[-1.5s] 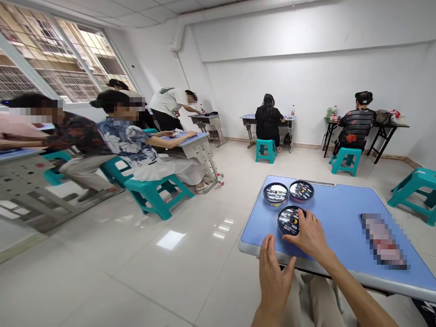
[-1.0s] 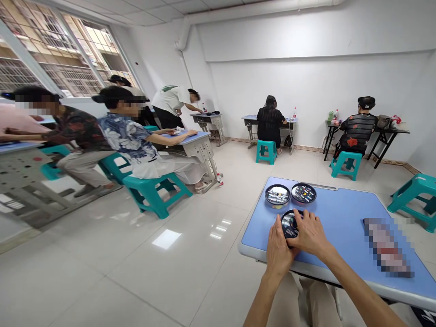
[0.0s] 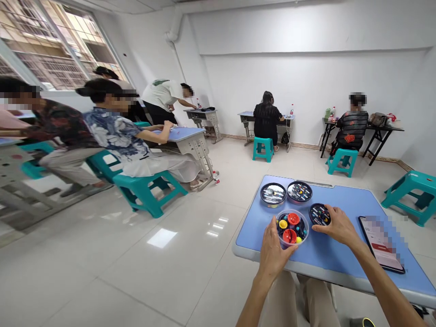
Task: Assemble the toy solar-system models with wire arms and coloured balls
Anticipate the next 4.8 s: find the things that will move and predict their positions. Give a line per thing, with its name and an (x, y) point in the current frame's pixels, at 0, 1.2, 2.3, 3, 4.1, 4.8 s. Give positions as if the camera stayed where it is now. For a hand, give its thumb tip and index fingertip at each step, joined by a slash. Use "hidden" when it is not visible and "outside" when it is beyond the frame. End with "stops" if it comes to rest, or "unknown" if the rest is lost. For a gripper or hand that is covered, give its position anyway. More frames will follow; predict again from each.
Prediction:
clear plastic tub of coloured planet parts: (292, 229) (285, 229) (284, 229) (284, 228) (284, 228) (282, 225)
short black centre post: hidden hidden hidden hidden (292, 214) (320, 227)
left hand: (293, 245)/(275, 216) (289, 244)/(271, 216) (287, 241)/(268, 217) (282, 235)/(280, 222) (287, 234)/(282, 221) (313, 242)/(314, 230)
right hand: (315, 224)/(323, 207) (307, 225)/(304, 223) (297, 223)/(295, 225) (300, 221)/(297, 224) (293, 222)/(297, 227) (316, 230)/(317, 229)

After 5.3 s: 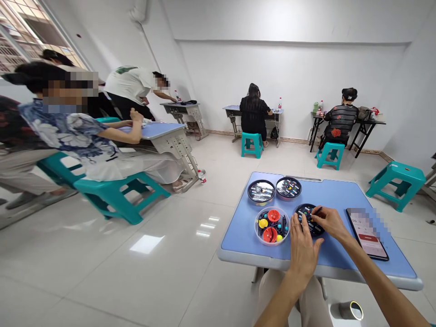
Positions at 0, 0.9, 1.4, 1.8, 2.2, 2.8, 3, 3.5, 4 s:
black round star-chart lid: (309, 220) (310, 219) (311, 219) (311, 218) (310, 218) (310, 220) (310, 220) (303, 227) (307, 219)
left hand: (317, 237)/(304, 214) (308, 233)/(299, 213) (309, 233)/(300, 212) (309, 233)/(300, 212) (309, 232)/(300, 211) (310, 235)/(303, 213) (307, 243)/(303, 225) (296, 255)/(297, 245) (299, 243)/(300, 235)
right hand: (312, 215)/(311, 217) (312, 214)/(310, 216) (312, 213)/(310, 217) (312, 215)/(311, 220) (312, 216)/(310, 218) (313, 217)/(311, 212) (315, 210)/(313, 212) (303, 214)/(301, 211) (300, 207)/(299, 208)

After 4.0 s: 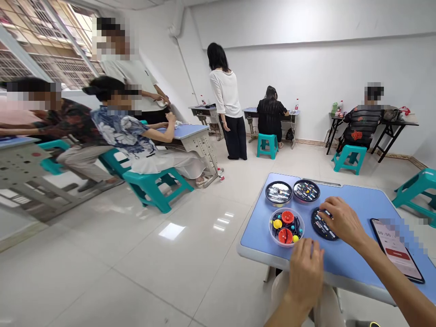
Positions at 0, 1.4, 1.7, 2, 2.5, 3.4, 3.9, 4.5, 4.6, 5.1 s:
curved black wire arm: hidden hidden hidden (305, 201) (319, 218) (364, 245) (352, 249) (362, 252) (361, 253) (353, 261)
dark plastic sleeve arm with ring: hidden hidden hidden hidden hidden (309, 238) (315, 250) (317, 260) (319, 265) (321, 272)
left hand: (319, 248)/(319, 240) (270, 222)/(274, 215) (271, 222)/(275, 216) (277, 221)/(281, 226) (278, 228)/(281, 234) (310, 244)/(307, 242) (311, 255)/(312, 253) (313, 267)/(316, 261) (317, 272)/(322, 267) (324, 279)/(320, 267)
right hand: (319, 211)/(317, 211) (278, 214)/(278, 219) (288, 204)/(284, 208) (306, 197)/(304, 200) (321, 224)/(320, 224) (363, 248)/(351, 247) (351, 250)/(344, 249) (357, 256)/(350, 257) (355, 258)/(347, 258) (348, 265)/(339, 267)

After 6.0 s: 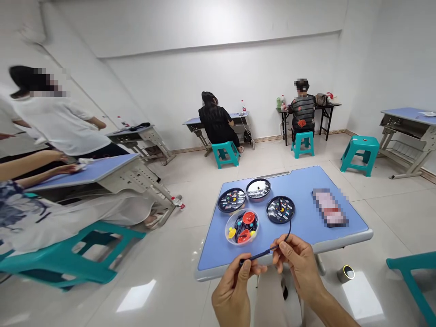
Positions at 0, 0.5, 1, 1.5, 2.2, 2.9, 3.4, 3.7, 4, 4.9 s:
curved black wire arm: (286, 237) (290, 235) (290, 238) (290, 238) (291, 238) (291, 239) (294, 217) (299, 200) (298, 187) (296, 185)
dark plastic sleeve arm with ring: (256, 256) (251, 258) (252, 259) (254, 257) (254, 255) (261, 254) (273, 230) (281, 211) (282, 198) (282, 196)
left hand: (247, 262)/(247, 255) (242, 261)/(244, 257) (243, 262)/(245, 259) (245, 262)/(247, 258) (245, 259)/(247, 255) (254, 259)/(255, 254) (270, 232)/(272, 229) (281, 212)/(278, 206) (279, 201)/(280, 198) (279, 198)/(281, 197)
right hand: (281, 241)/(277, 247) (283, 239)/(279, 243) (283, 244)/(278, 245) (284, 244)/(279, 245) (283, 243)/(279, 246) (281, 241)/(278, 246) (285, 225)/(285, 221) (289, 203)/(289, 205) (288, 190)/(290, 192) (286, 189)/(288, 191)

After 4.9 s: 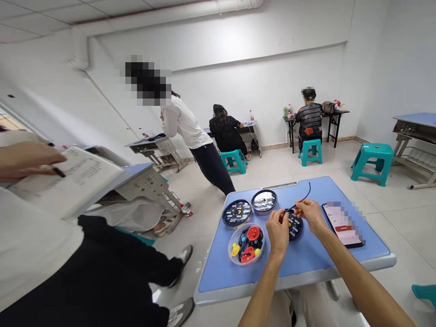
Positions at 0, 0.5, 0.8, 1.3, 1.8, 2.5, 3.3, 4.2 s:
curved black wire arm: (304, 198) (301, 197) (302, 204) (303, 205) stops
dark plastic sleeve arm with ring: (289, 211) (288, 212) (288, 217) (290, 218) (294, 218) stops
curved black wire arm: hidden hidden hidden hidden hidden hidden (240, 248) (253, 230)
left hand: (286, 213)/(288, 211) (287, 214)/(289, 213) (287, 221)/(290, 222) (287, 224)/(290, 228) (285, 240)/(287, 231) (230, 264)/(237, 261) (233, 264)/(240, 260) (238, 233)/(244, 235)
right hand: (294, 203)/(296, 205) (291, 205)/(293, 205) (294, 215)/(294, 218) (297, 215)/(296, 219) (295, 219)/(297, 224) (245, 246)/(243, 252) (243, 237)/(240, 244) (250, 220)/(255, 224)

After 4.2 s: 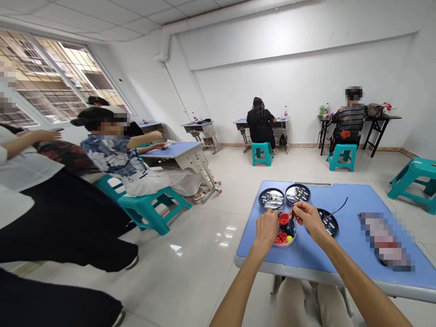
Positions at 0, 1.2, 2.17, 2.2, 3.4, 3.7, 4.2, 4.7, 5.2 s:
curved black wire arm: (292, 215) (295, 223) (326, 248) (326, 251) (343, 253) (363, 252) (356, 255) (353, 254) (345, 254)
dark plastic sleeve arm with ring: hidden (285, 226) (309, 245) (310, 245) (311, 266) (303, 260) (307, 264) stops
left hand: (273, 215)/(278, 219) (293, 226)/(296, 233) (311, 255)/(312, 256) (312, 255)/(314, 257) (318, 268)/(317, 263) (304, 263)/(304, 258) (307, 267)/(306, 261) (310, 268)/(309, 262) (310, 264)/(309, 262)
right hand: (292, 206)/(293, 211) (291, 222)/(287, 225) (322, 249)/(318, 243) (320, 253)/(315, 249) (328, 253)/(324, 259) (346, 252)/(340, 256) (343, 256)/(338, 263) (341, 255)/(335, 262) (333, 255)/(328, 262)

